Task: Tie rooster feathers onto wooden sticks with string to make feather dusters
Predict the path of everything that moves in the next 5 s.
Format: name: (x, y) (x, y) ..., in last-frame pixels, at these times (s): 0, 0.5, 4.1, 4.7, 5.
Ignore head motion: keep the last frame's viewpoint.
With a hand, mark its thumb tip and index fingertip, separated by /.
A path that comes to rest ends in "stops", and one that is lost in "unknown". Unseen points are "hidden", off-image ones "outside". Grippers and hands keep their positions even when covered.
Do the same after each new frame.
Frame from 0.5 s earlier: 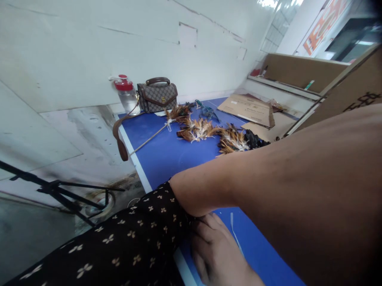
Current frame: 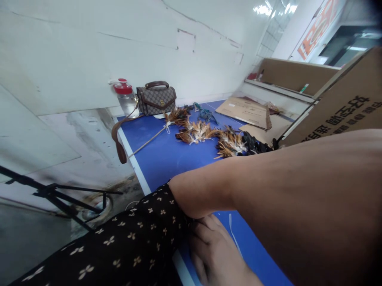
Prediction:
brown feather bundle with white tie: hidden hidden (234, 156) (255, 217) (259, 220)

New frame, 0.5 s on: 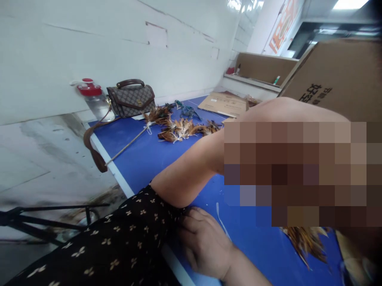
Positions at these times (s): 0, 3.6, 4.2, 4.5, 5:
brown feather bundle with white tie: hidden (217, 148) (240, 201) (243, 202) (242, 203)

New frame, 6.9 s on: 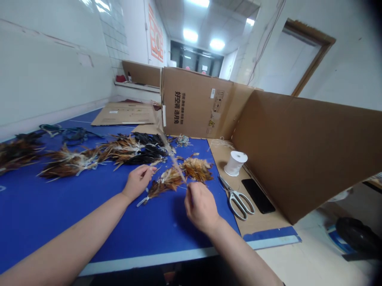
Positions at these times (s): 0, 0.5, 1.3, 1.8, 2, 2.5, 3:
thin wooden stick: (174, 161) (153, 170) (173, 176) (176, 176) (176, 177) (174, 180) (177, 175)
black feather bundle: (150, 141) (150, 141) (150, 141) (150, 141) (150, 141) (157, 138) (153, 123)
left hand: (153, 169)/(156, 171) (153, 165)/(159, 166) (150, 162)/(158, 170) (136, 147)/(141, 153) (146, 144)/(147, 147) (155, 142)/(151, 143) (155, 130)/(156, 134)
right hand: (190, 192)/(187, 193) (177, 182)/(178, 185) (180, 184)/(181, 178) (183, 182)/(185, 180) (182, 184)/(185, 182) (181, 185)/(184, 184) (185, 181)/(186, 177)

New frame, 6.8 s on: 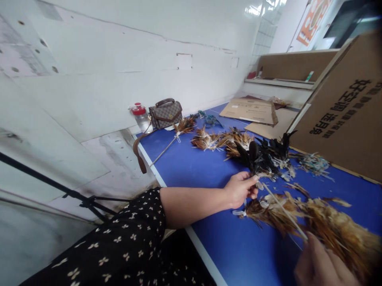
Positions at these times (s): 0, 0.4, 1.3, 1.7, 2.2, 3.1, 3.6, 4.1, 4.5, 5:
thin wooden stick: hidden (281, 216) (256, 238) (256, 233) (256, 236) (257, 247) (258, 254) (260, 249) (259, 259) (260, 278)
left hand: (263, 177)/(253, 180) (259, 173)/(259, 181) (252, 173)/(255, 175) (254, 171)/(256, 175) (256, 175)/(259, 178) (264, 177)/(261, 181) (263, 180)/(261, 182) (265, 179)/(263, 184) (264, 181)/(262, 184) (259, 185)/(258, 190)

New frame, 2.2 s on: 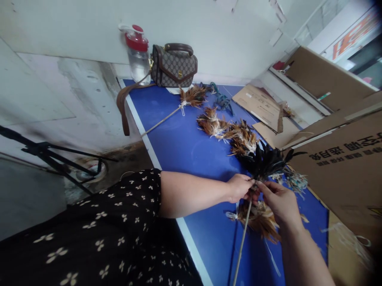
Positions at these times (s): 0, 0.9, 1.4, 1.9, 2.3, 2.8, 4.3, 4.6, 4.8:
thin wooden stick: (243, 240) (241, 249) (241, 255) (243, 252) (240, 259) (235, 272) (241, 282) stops
black feather bundle: (267, 163) (268, 162) (271, 165) (267, 163) (267, 162) (267, 165) (280, 163) stops
left hand: (255, 182)/(258, 187) (263, 188)/(259, 191) (261, 189)/(259, 192) (263, 189)/(261, 194) (261, 191)/(259, 194) (253, 192)/(251, 196) (252, 193)/(249, 179) (250, 183)/(250, 169) (253, 173)/(252, 160)

